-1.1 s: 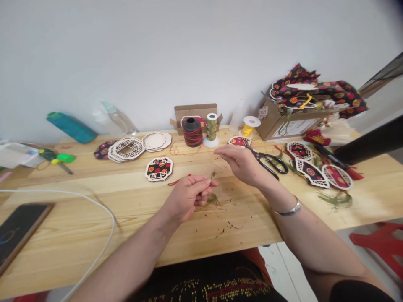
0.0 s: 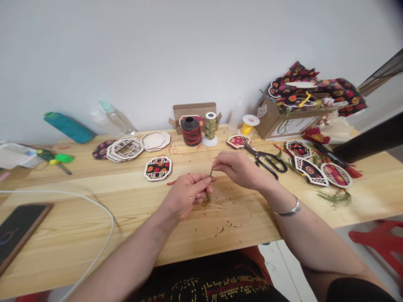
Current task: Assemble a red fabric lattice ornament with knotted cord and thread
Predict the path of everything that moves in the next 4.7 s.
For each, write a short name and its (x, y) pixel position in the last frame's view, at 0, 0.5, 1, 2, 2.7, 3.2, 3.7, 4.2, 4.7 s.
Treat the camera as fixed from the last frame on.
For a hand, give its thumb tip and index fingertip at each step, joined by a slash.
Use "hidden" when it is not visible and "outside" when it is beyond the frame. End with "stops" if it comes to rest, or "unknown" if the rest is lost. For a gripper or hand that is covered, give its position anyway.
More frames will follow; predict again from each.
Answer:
olive green cord bundle: (210, 185) (210, 174) (206, 184) (203, 180) (203, 180) (200, 176) (203, 184) (203, 189) (206, 188)
left hand: (216, 180)/(216, 182) (215, 179)/(214, 179) (210, 175)/(211, 173) (204, 168)/(205, 169) (206, 169)/(208, 170) (202, 169)/(204, 170) (209, 173)/(209, 173) (213, 177)/(213, 178) (216, 185)/(215, 187)
right hand: (216, 164)/(215, 171) (217, 160)/(215, 166) (208, 173)/(207, 178) (204, 176)/(201, 182) (202, 178)/(200, 183) (201, 175)/(207, 182) (210, 161)/(207, 162) (210, 170)/(207, 171) (211, 178)/(212, 180)

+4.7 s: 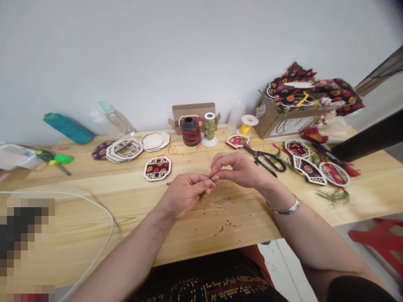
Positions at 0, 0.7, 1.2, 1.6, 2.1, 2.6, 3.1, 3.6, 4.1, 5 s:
olive green cord bundle: (205, 188) (204, 194) (204, 190) (205, 186) (205, 184) (207, 179) (208, 176) (209, 175) (209, 174) (209, 172)
left hand: (215, 184)/(215, 186) (213, 180)/(215, 182) (213, 177)/(215, 180) (213, 178)/(216, 181) (211, 174)/(214, 181) (213, 176)/(212, 183) (212, 175)/(212, 182) (211, 174)/(212, 182) (212, 175)/(211, 183) (211, 173)/(212, 178)
right hand: (210, 177)/(211, 179) (210, 174)/(213, 179) (212, 171)/(214, 176) (212, 169)/(215, 174) (213, 167)/(214, 173) (212, 166)/(212, 171) (212, 171)/(209, 174) (212, 169)/(213, 174) stops

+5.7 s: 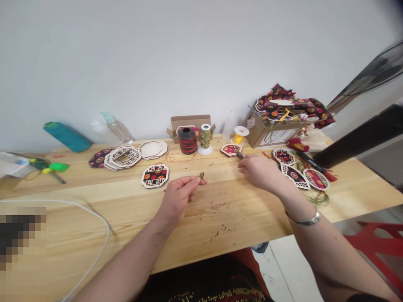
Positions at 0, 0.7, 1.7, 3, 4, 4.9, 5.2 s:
olive green cord bundle: (201, 176) (199, 174) (201, 176) (198, 176) (196, 175) (191, 169) (195, 171)
black scissors: (241, 156) (249, 174) (231, 194) (231, 194) (230, 194) (221, 189) (216, 186)
yellow cord piece: hidden hidden (250, 142) (201, 184) (200, 181) (193, 176) (196, 174)
left hand: (203, 179)/(204, 184) (201, 177)/(202, 182) (202, 178)/(204, 184) (203, 177)/(203, 182) (199, 177)/(200, 180) (194, 171)/(196, 174) (195, 173)/(198, 176)
right hand: (243, 169)/(241, 171) (260, 184)/(255, 172) (253, 142)/(251, 148) (209, 185)/(206, 188) (244, 201)/(238, 193) (223, 185)/(221, 206) (216, 182)/(215, 202)

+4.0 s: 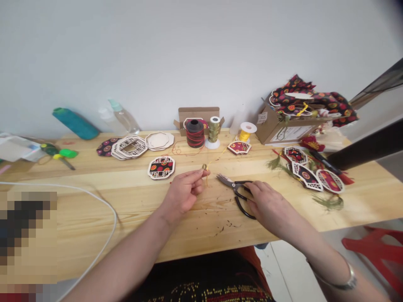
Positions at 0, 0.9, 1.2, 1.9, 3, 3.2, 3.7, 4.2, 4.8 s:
olive green cord bundle: (204, 168) (199, 162) (202, 164) (199, 163) (197, 160) (200, 162) (199, 163) (200, 163) (207, 169)
black scissors: (238, 190) (233, 184) (229, 181) (253, 182) (263, 172) stops
yellow cord piece: (207, 174) (201, 169) (204, 167) (202, 171) (200, 170) (202, 170) (204, 170) (205, 169) (209, 173)
left hand: (207, 170)/(208, 173) (203, 164)/(204, 168) (203, 166)/(206, 169) (204, 165)/(204, 168) (201, 162)/(203, 166) (203, 164)/(204, 168) (204, 165)/(205, 169) (205, 166)/(205, 169) (210, 170)/(209, 175)
right hand: (251, 198)/(245, 189) (233, 180)/(229, 201) (226, 176)/(223, 197) (250, 185)/(261, 189) (201, 175)/(200, 176) (200, 178)/(201, 177) (208, 171)/(206, 172) (211, 165)/(210, 170) (212, 169)/(207, 171)

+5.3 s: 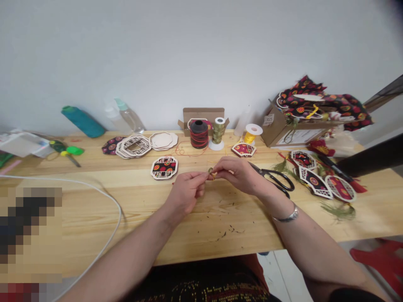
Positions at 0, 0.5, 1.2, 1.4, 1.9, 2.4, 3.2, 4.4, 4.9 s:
yellow cord piece: (212, 176) (213, 177) (213, 175) (213, 174) (213, 171) (212, 171) (209, 170) (202, 173) (202, 175)
left hand: (215, 173)/(214, 179) (215, 174)/(213, 180) (214, 172)/(213, 178) (213, 171)/(213, 177) (212, 170)/(212, 175) (209, 172)/(212, 175) (208, 173)/(214, 175) (208, 179)/(217, 173) (205, 183)/(215, 177)

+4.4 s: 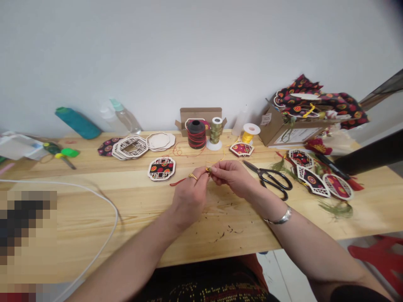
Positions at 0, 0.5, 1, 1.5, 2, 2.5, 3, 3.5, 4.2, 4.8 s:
yellow cord piece: (199, 174) (199, 176) (200, 176) (201, 176) (201, 176) (200, 176) (210, 172) (210, 173) (210, 171) (210, 170)
left hand: (205, 179)/(214, 173) (203, 184)/(212, 177) (199, 186)/(209, 182) (199, 186)/(208, 183) (199, 188)/(208, 184) (201, 185)/(211, 181) (207, 174)/(211, 179) (211, 174)/(211, 180) (212, 168)/(205, 184) (212, 172)/(212, 170)

